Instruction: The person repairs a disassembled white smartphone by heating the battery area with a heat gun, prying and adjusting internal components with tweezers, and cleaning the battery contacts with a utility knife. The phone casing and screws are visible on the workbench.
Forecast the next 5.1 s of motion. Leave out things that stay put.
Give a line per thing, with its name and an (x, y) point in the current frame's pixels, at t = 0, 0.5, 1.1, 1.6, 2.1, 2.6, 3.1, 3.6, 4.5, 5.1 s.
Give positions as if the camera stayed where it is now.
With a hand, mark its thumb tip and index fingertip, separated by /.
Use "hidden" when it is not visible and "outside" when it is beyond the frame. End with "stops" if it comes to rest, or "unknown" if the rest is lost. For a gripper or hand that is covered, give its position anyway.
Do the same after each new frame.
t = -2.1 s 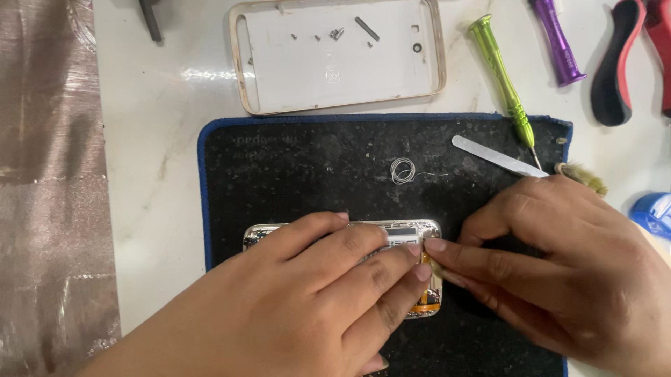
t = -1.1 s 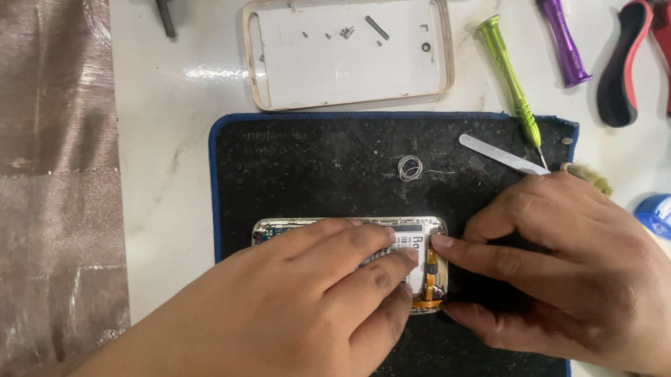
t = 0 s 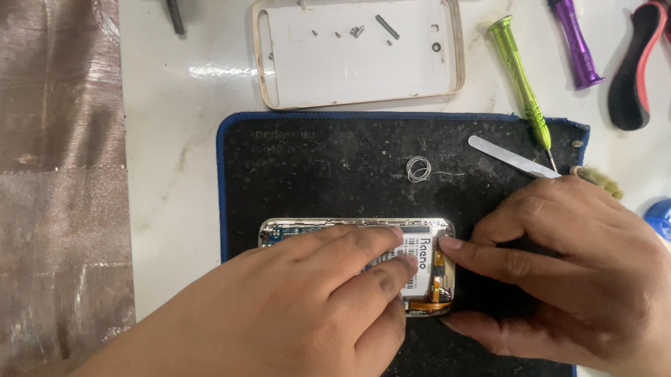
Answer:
left hand: (372, 342)/(381, 308) (387, 338)/(397, 294) (389, 342)/(406, 298) (391, 345)/(402, 301) (392, 346)/(412, 313) (393, 349)/(432, 303) (354, 241)/(393, 208) (358, 277)/(386, 231) (317, 298)/(336, 257) (295, 338)/(321, 252)
right hand: (459, 321)/(452, 247) (456, 312)/(455, 247) (480, 314)/(458, 239) (481, 331)/(471, 301) (471, 329)/(462, 298) (475, 326)/(460, 292) (460, 321)/(465, 215) (425, 310)/(420, 312) outside outside

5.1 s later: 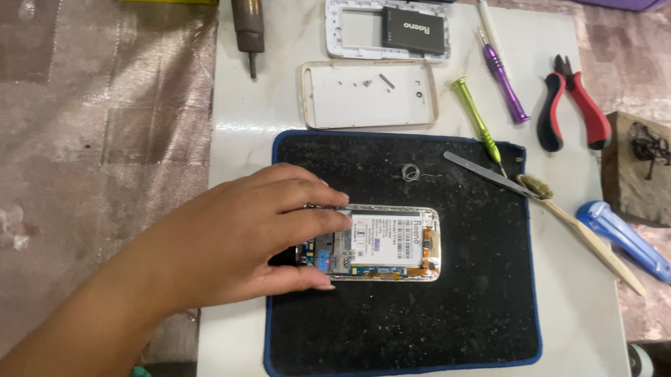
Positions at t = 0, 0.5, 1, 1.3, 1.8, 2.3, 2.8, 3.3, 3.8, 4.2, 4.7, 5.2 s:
blue-handled soldering iron: hidden hidden (575, 252) (562, 259) (561, 263) (562, 265) (562, 266) (559, 266) (556, 266) (548, 263) stops
left hand: (322, 293)/(343, 226) (319, 303)/(341, 248) (336, 289)/(338, 275) (331, 299)/(341, 274) (333, 302)/(344, 278) (327, 306)/(346, 275) (329, 307)/(347, 275) (330, 305)/(348, 276) (329, 305)/(347, 275) (328, 301)/(345, 272) (334, 301)/(344, 275) (334, 305)/(344, 277)
right hand: (613, 204)/(620, 208) (611, 197)/(612, 210) (611, 198)/(606, 220) (598, 211)/(594, 235) (577, 231)/(577, 240) (588, 233)/(579, 240) (575, 236)/(573, 241) (603, 225)/(592, 238) (607, 216)/(593, 229) (606, 214)/(593, 225) (610, 215)/(597, 225) (611, 219)/(598, 227)

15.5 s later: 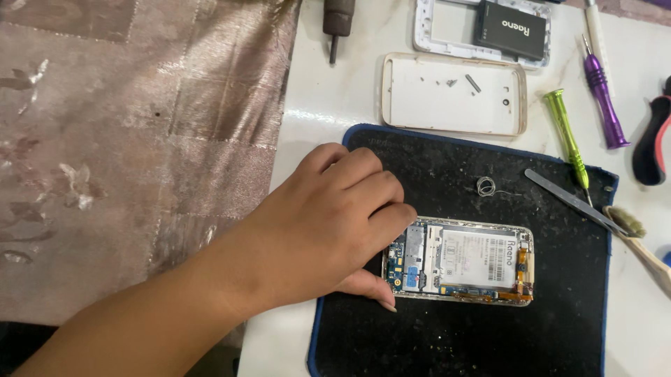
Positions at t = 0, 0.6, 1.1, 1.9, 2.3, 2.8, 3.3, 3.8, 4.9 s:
left hand: (384, 317)/(404, 218) (374, 310)/(409, 222) (378, 301)/(408, 225) (384, 294)/(399, 236) (383, 294)/(409, 222) (381, 293)/(380, 226) (382, 284)/(386, 228) (384, 244)/(374, 229) (377, 233)/(365, 230)

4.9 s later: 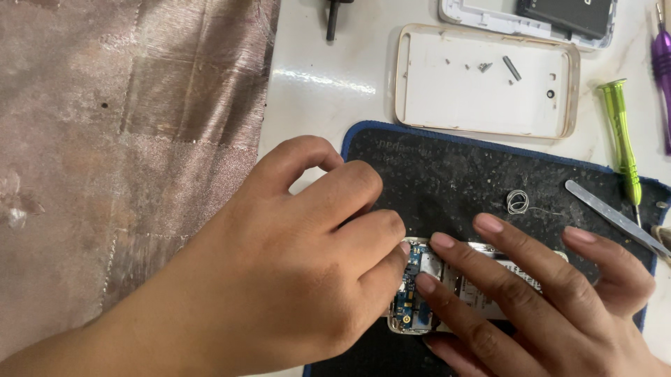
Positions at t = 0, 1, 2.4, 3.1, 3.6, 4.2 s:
left hand: (384, 269)/(369, 260) (382, 259)/(367, 254) (388, 264)/(359, 268) (385, 253)/(371, 252) (383, 270)/(359, 276) (369, 261)/(359, 258)
right hand: (432, 346)/(437, 295) (436, 349)/(433, 286) (439, 339)/(436, 275) (442, 338)/(438, 276) (439, 337)/(433, 270) (440, 341)/(431, 270)

